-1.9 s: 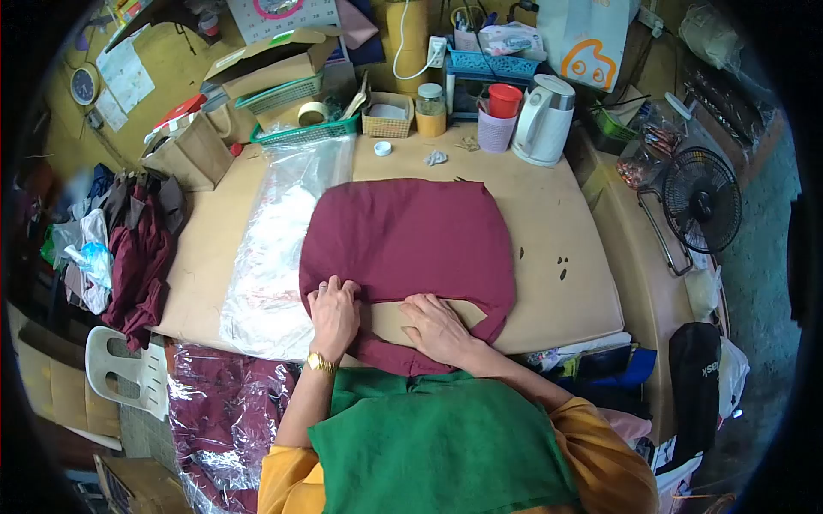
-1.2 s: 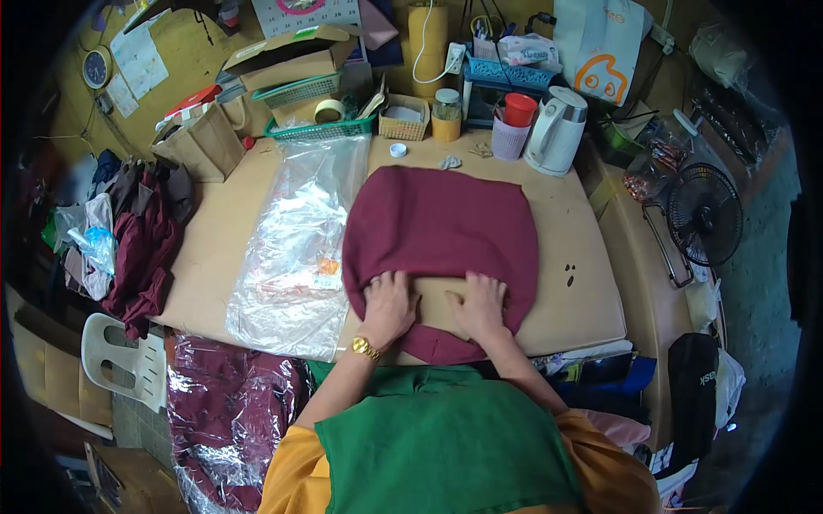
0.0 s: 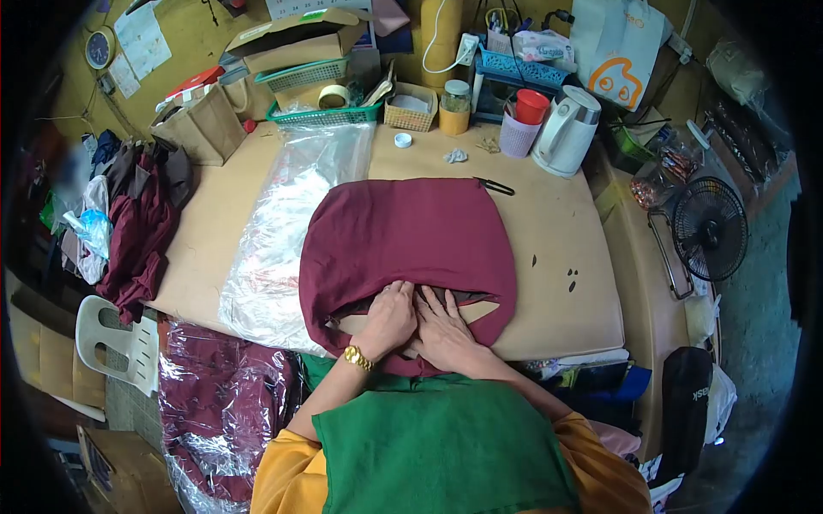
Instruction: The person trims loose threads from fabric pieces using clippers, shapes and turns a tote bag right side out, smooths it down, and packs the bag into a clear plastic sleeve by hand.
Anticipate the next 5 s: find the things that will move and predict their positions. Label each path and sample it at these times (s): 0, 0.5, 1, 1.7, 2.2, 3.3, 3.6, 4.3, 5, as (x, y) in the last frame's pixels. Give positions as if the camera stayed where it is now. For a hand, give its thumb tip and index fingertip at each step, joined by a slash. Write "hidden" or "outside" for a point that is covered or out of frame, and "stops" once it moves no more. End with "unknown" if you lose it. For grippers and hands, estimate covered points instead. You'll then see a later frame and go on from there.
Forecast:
maroon fabric tote bag: (408, 242) (409, 238) (422, 231) (421, 227) (427, 233) (384, 253) stops
left hand: (409, 304)/(409, 286) (419, 296)/(417, 286) (394, 328)/(401, 319) (370, 311)/(359, 313) (365, 341)/(355, 331) (452, 293)/(439, 308) (458, 287)/(447, 293) (442, 272)/(424, 302) (453, 308)/(422, 307)
right hand: (410, 343)/(411, 302) (406, 343)/(404, 307) (464, 286)/(457, 267) (377, 327)/(382, 316) (399, 319)/(396, 321) (473, 282)/(475, 312) (461, 296)/(465, 313) (461, 296)/(461, 310) (469, 269)/(455, 283)

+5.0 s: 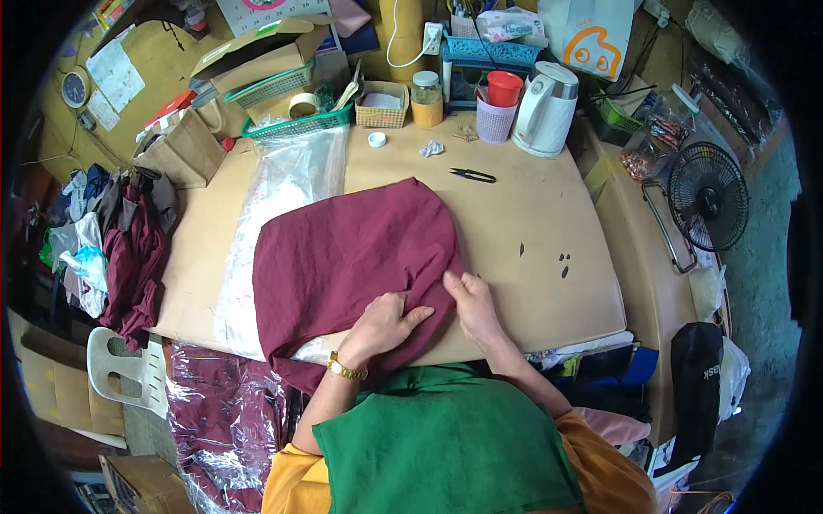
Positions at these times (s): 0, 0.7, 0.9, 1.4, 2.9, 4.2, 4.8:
maroon fabric tote bag: (355, 260) (353, 259) (355, 255) (359, 253) (370, 249) (366, 251) (372, 244)
left hand: (433, 310)/(403, 311) (413, 272)/(403, 284) (411, 269)/(404, 285) (411, 279)/(397, 289) (417, 334)/(412, 328) (392, 335)/(366, 315) (414, 289)/(396, 300)
right hand: (448, 267)/(436, 282) (419, 296)/(417, 293) (440, 281)/(430, 291) (438, 267)/(433, 291) (450, 215)/(450, 205) (460, 245)/(457, 232) (437, 271)/(430, 254)

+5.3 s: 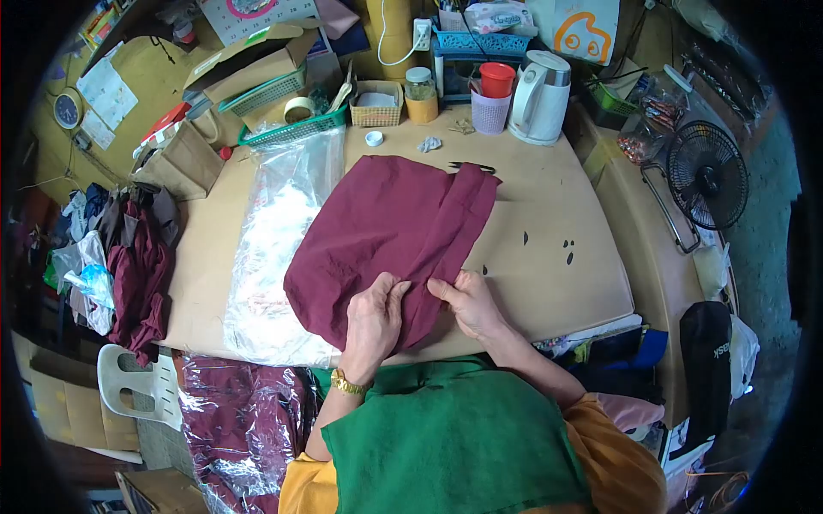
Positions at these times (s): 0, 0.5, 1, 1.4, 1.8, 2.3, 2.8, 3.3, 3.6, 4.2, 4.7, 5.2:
maroon fabric tote bag: (382, 235) (390, 236) (382, 233) (388, 234) (386, 237) (379, 241) (423, 294) (439, 297) (440, 292) (405, 248) (398, 261) (399, 267)
left hand: (405, 284)/(395, 292) (408, 294)/(396, 300) (389, 275)/(387, 281) (406, 282)/(402, 287) (398, 282)/(400, 295) (415, 300)/(411, 304) (325, 321)/(313, 301) (364, 248)/(361, 245) (351, 248)/(351, 246) (333, 320)/(332, 317) (351, 331)/(329, 323) (355, 333)/(333, 323)
right hand: (426, 282)/(417, 268) (423, 293)/(417, 282) (406, 331)/(427, 322) (422, 315)/(436, 321) (433, 324)/(439, 331) (431, 340)/(430, 336) (476, 280)/(479, 263) (518, 268)/(520, 230) (523, 238)/(525, 231) (518, 279)/(513, 276) (335, 290)/(343, 285) (353, 269)/(356, 269)

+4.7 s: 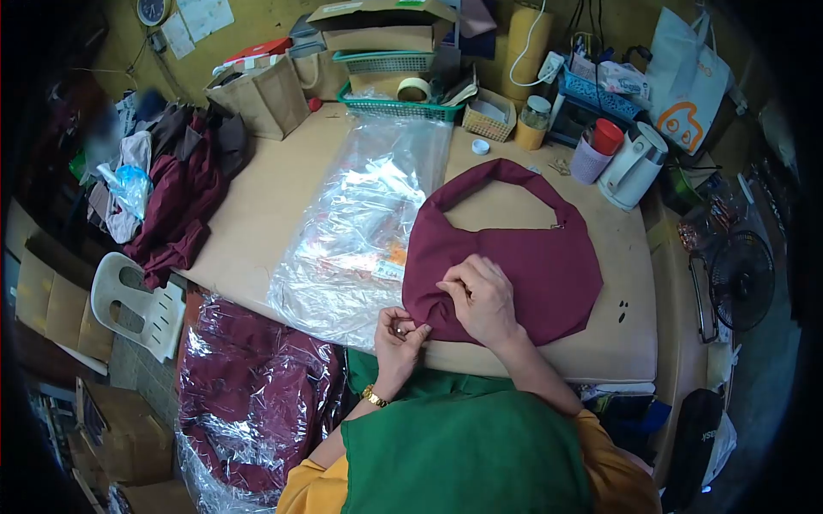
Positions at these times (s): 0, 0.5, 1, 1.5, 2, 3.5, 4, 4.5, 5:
maroon fabric tote bag: (508, 276) (506, 282) (508, 284) (516, 282) (498, 288) (471, 308) (491, 311) (501, 315) (519, 312)
left hand: (427, 328)/(407, 314) (432, 331)/(412, 315) (440, 304)/(438, 306) (439, 322)/(431, 316) (413, 302)/(396, 279) (543, 314)/(550, 296) (566, 298)/(554, 282) (557, 303)/(554, 296) (525, 332)/(527, 302)
right hand: (446, 286)/(457, 283) (464, 270)/(469, 271) (457, 277)/(463, 278) (454, 266)/(462, 270) (418, 287)/(422, 288) (569, 273)/(567, 272) (538, 330)/(550, 333) (546, 335)/(553, 346) (571, 312)/(590, 315)

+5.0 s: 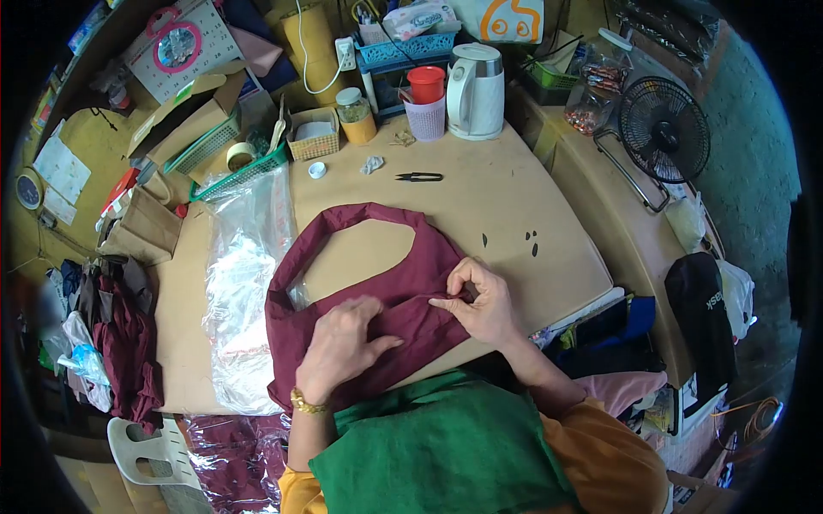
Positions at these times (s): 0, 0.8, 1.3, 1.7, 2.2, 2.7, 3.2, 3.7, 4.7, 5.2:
maroon fabric tote bag: (373, 328) (382, 301) (374, 308) (373, 316) (379, 302) (381, 301) (381, 294) (383, 296) (377, 307) (382, 302)
left hand: (395, 341)/(378, 314) (270, 360)/(251, 352) (295, 356)/(256, 338) (311, 377)/(293, 364) (311, 378)/(304, 376) (379, 329)/(353, 292) (370, 338)/(342, 301) (301, 371)/(301, 361) (279, 288)/(258, 276) (267, 266)/(255, 263)
right hand: (436, 297)/(457, 289) (498, 281)/(515, 248) (493, 284)/(499, 246) (470, 310)/(469, 295) (489, 300)/(488, 302) (406, 310)/(410, 273) (419, 316)/(413, 279) (499, 294)/(491, 291) (444, 224)/(454, 209) (450, 213)/(457, 210)

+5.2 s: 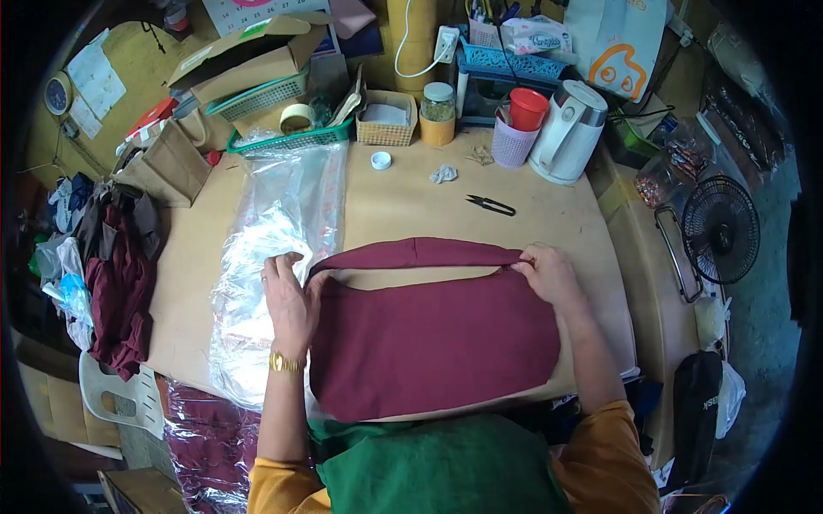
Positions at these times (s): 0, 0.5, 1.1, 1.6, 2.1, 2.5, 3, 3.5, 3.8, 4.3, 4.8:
maroon fabric tote bag: (433, 341) (427, 347) (424, 346) (424, 345) (426, 348) (428, 348) (424, 349) (423, 348) (425, 352) (425, 365) (427, 364)
small crumpled white cloth: (442, 173) (438, 176) (403, 298) (425, 296) (402, 304) (406, 305) (431, 306) (441, 312) (447, 315) (431, 319) (412, 329)
left hand: (310, 266)/(298, 261) (451, 377)/(441, 328) (449, 378)/(439, 330) (452, 376)/(438, 332) (449, 377)/(434, 329) (445, 372)/(428, 331) (408, 325)/(401, 293) (406, 324)/(398, 292) (407, 322)/(402, 295) (412, 365)/(413, 337) (414, 365)/(414, 336)
right hand: (522, 260)/(529, 259) (446, 183)/(438, 175) (414, 305)/(411, 303) (429, 306)/(426, 304) (411, 309)/(408, 306) (418, 309)/(412, 307) (438, 310)/(433, 308) (416, 309)/(412, 302) (457, 320)/(450, 315) (438, 327)/(438, 331) (421, 329)/(419, 330)

